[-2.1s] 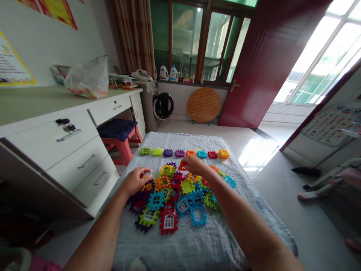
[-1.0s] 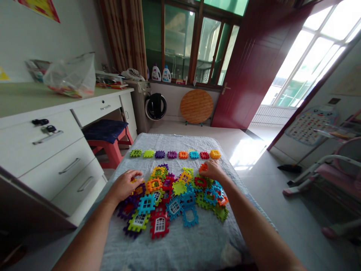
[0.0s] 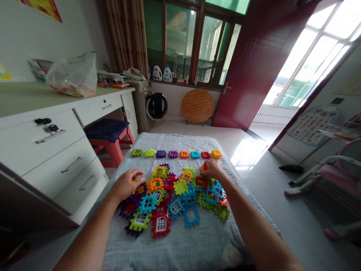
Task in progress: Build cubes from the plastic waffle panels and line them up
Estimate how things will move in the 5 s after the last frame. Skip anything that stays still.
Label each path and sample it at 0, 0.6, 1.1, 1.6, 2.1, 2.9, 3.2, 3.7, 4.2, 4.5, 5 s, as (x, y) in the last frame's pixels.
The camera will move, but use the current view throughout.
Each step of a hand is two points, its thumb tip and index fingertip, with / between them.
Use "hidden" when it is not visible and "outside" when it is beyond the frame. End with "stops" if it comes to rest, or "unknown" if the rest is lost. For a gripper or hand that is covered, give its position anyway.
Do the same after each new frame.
orange waffle panel: (204, 168) (187, 151) (183, 153) stops
left hand: (144, 178)/(143, 175) (144, 178)/(143, 175) (143, 178)/(143, 175) (143, 178)/(143, 175) (145, 176)/(145, 175) (145, 178)/(143, 175) (144, 178)/(143, 175) (164, 179)/(174, 176) (165, 180)/(171, 182) (184, 174)/(185, 174) (171, 175)/(173, 174)
right hand: (202, 172)/(205, 168) (188, 158)/(186, 149) (182, 161)/(181, 149) (182, 160)/(180, 148) (209, 170)/(206, 162) (204, 173)/(200, 173) (205, 184)/(197, 178) (201, 180)/(199, 172) (200, 186)/(198, 175) (202, 182)/(200, 173) (197, 184)/(193, 173)

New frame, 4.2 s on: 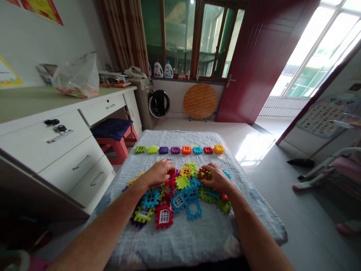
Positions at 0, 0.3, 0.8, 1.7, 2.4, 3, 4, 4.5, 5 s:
red waffle panel: (204, 175) (206, 170) (200, 172) (203, 157) (204, 161) (207, 147) stops
left hand: (167, 175)/(173, 176) (185, 169)/(187, 169) (172, 170)/(174, 169) (144, 163)/(146, 163) (146, 164)/(147, 163) (145, 164)/(146, 163) (146, 164)/(146, 163) (145, 164)/(146, 163) (151, 170)/(149, 168)
right hand: (202, 181)/(200, 170) (204, 177)/(202, 168) (198, 178)/(195, 168) (201, 164)/(200, 157) (203, 167)/(205, 160) (208, 151)/(207, 145) (210, 155)/(205, 147) (210, 154)/(204, 145) (225, 176)/(223, 170)

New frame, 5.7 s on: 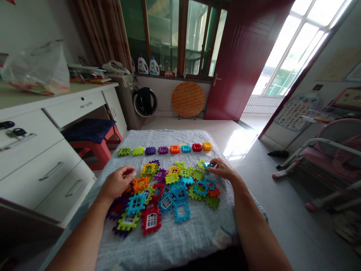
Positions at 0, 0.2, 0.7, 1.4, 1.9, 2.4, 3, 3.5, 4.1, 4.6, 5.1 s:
blue panel with white window: (209, 166) (208, 167) (208, 183) stops
blue waffle panel: (201, 188) (201, 188) (201, 187) (216, 169) (217, 166) (210, 166) (213, 168) (213, 168) (207, 156) (186, 146) (186, 147)
right hand: (208, 169)/(210, 166) (210, 170)/(211, 167) (202, 195)/(199, 185) (222, 167)/(220, 165) (213, 169)/(214, 161) (207, 168)/(210, 160) (212, 171)/(215, 158) (211, 170)/(214, 157) (207, 162)/(206, 146) (187, 151)/(183, 139) (190, 150)/(187, 137)

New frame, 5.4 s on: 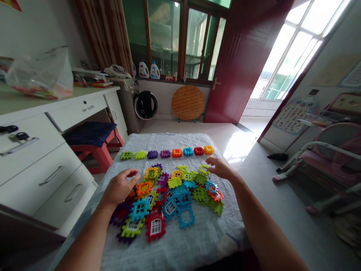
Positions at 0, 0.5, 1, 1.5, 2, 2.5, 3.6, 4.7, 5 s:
green waffle panel: (200, 179) (200, 179) (200, 179) (200, 178) (199, 168) hidden (198, 175) (197, 175) (200, 173)
right hand: (208, 168)/(204, 162) (208, 174)/(204, 169) (213, 166)/(209, 164) (198, 182)/(199, 174) (201, 169)/(197, 168) (193, 183)/(190, 173) (203, 164)/(200, 164) (196, 180)/(198, 170) (199, 178)/(199, 170)

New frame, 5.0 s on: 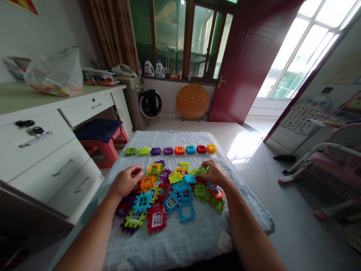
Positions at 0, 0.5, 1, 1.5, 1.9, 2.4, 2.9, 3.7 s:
green waffle panel: (202, 170) (203, 168) (197, 162) (194, 159) (171, 159) (173, 160) (175, 161) (138, 148)
left hand: (143, 173)/(142, 171) (143, 173)/(142, 171) (142, 172)/(142, 170) (142, 172)/(142, 169) (141, 171)/(141, 169) (158, 166)/(160, 160) (170, 167)/(175, 161) (137, 153)/(141, 146)
right hand: (201, 175)/(201, 167) (201, 173)/(201, 163) (197, 167)/(196, 156) (194, 164)/(192, 154) (172, 165)/(170, 155) (201, 161)/(199, 155) (215, 159)/(213, 158) (213, 160)/(213, 159)

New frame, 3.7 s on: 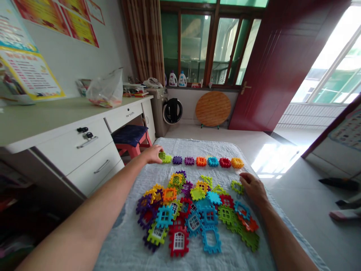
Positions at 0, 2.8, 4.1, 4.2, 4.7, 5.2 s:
green waffle panel: (162, 156) (157, 157) stops
left hand: (161, 162)/(164, 154) (152, 161)/(159, 156) (184, 181)/(187, 179) (187, 183)/(191, 182) (157, 182)/(163, 177) (158, 189)/(157, 187)
right hand: (241, 178)/(239, 176) (241, 179)/(239, 178) (241, 179)/(238, 178) (241, 179)/(238, 178) (238, 180)/(235, 177) (236, 181)/(232, 179)

